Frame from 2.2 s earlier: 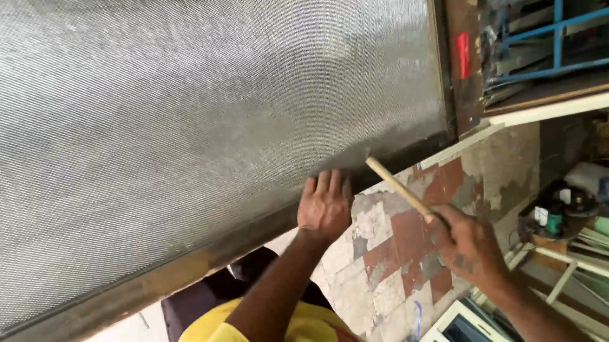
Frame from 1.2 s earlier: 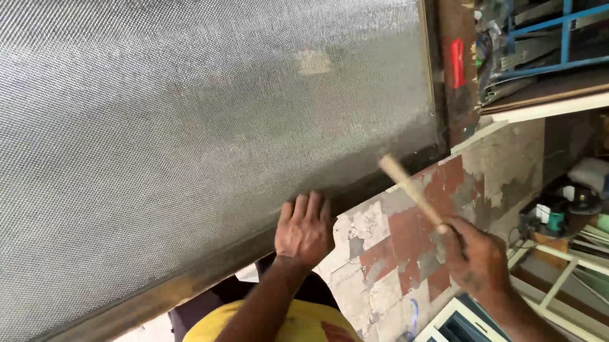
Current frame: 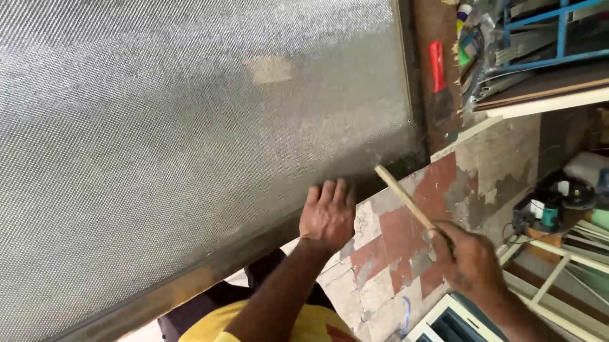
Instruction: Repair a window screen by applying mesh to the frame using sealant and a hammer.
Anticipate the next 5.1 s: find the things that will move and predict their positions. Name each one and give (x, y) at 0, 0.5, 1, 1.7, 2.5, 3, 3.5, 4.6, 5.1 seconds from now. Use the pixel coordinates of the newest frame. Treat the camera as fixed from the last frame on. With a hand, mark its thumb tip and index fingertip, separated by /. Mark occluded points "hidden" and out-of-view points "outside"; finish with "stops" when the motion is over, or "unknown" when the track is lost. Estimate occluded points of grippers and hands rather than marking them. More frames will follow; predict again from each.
small hammer with wooden handle: (405, 199) (416, 193) (436, 177) (445, 175) (451, 181) (381, 190) (352, 209) (319, 229) (319, 226)
left hand: (347, 209)/(346, 183) (343, 208)/(343, 183) (342, 211)/(341, 188) (341, 211)/(341, 185) (355, 211)/(360, 183) (214, 274)/(188, 253) (273, 233)/(252, 204) (255, 239)/(254, 216) (263, 233)/(262, 215)
right hand: (438, 232)/(438, 223) (447, 224)/(448, 213) (459, 215)/(456, 213) (474, 215)/(468, 203) (472, 218)/(462, 213) (417, 232)/(409, 223) (383, 248)/(378, 238) (355, 252)/(354, 230) (354, 254)/(353, 225)

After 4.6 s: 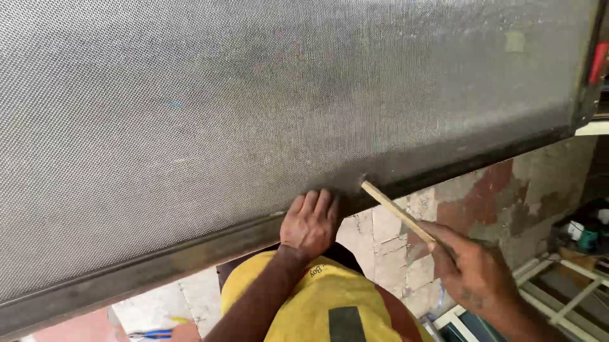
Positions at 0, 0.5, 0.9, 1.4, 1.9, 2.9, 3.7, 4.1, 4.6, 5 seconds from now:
small hammer with wooden handle: (399, 213) (399, 210) (401, 208) (383, 213) (359, 210) (364, 221) (370, 213) (394, 202) (439, 181) (452, 175)
left hand: (332, 214)/(333, 194) (340, 211)/(341, 194) (300, 229)/(292, 202) (307, 231)/(296, 202) (303, 229)/(296, 203) (305, 221)/(305, 194) (307, 217)/(307, 191) (304, 217)/(304, 191) (301, 214)/(302, 189) (297, 215)/(300, 190)
right hand: (436, 238)/(433, 219) (434, 240)/(434, 214) (432, 242)/(428, 217) (421, 243)/(416, 218) (398, 245)/(391, 218) (389, 253)/(393, 246) (397, 249)/(399, 244) (420, 239)/(417, 233) (447, 228)/(450, 223) (462, 229)/(460, 212)

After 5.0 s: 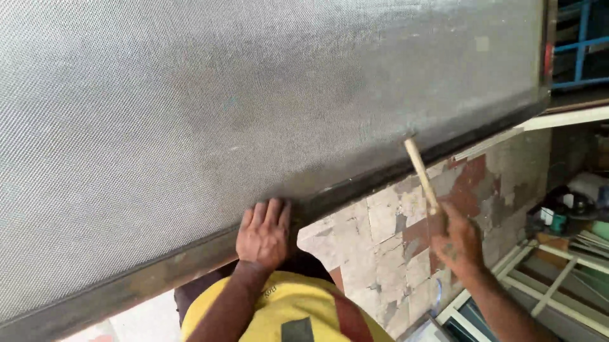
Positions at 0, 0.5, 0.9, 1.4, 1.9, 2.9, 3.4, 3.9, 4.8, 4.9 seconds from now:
small hammer with wooden handle: (422, 175) (408, 175) (385, 198) (345, 211) (357, 210) (329, 226) (309, 228) (319, 217) (326, 214) (310, 227)
left hand: (283, 225)/(284, 201) (277, 229)/(278, 204) (293, 234)/(279, 204) (293, 230)/(284, 202) (287, 231)/(283, 200) (261, 249)/(253, 218) (255, 251)/(245, 218) (252, 252)/(242, 219) (247, 252)/(243, 220) (225, 262)/(218, 231)
right hand: (436, 223)/(433, 207) (429, 212)/(432, 196) (424, 234)/(413, 227) (381, 239)/(377, 232) (390, 235)/(390, 236) (365, 249)/(362, 249) (345, 248)/(346, 248) (351, 247)/(352, 253) (363, 243)/(366, 243) (341, 254)/(345, 254)

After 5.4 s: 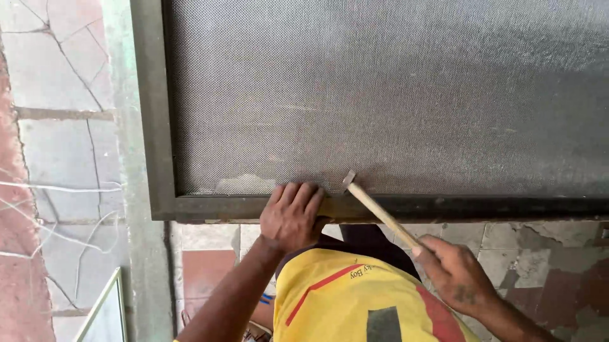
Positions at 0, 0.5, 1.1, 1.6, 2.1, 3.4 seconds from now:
small hammer with wooden handle: (383, 216) (373, 226) (349, 210) (408, 191) (424, 189) (391, 166)
left hand: (327, 221)/(321, 188) (308, 224)/(297, 195) (298, 229)/(283, 197) (215, 180)/(204, 181) (220, 186)/(210, 171) unknown
right hand: (418, 249)/(420, 262) (404, 253)/(407, 265) (382, 244)/(387, 257) (431, 233)/(427, 245) (444, 232)/(437, 244) (372, 227)/(381, 215)

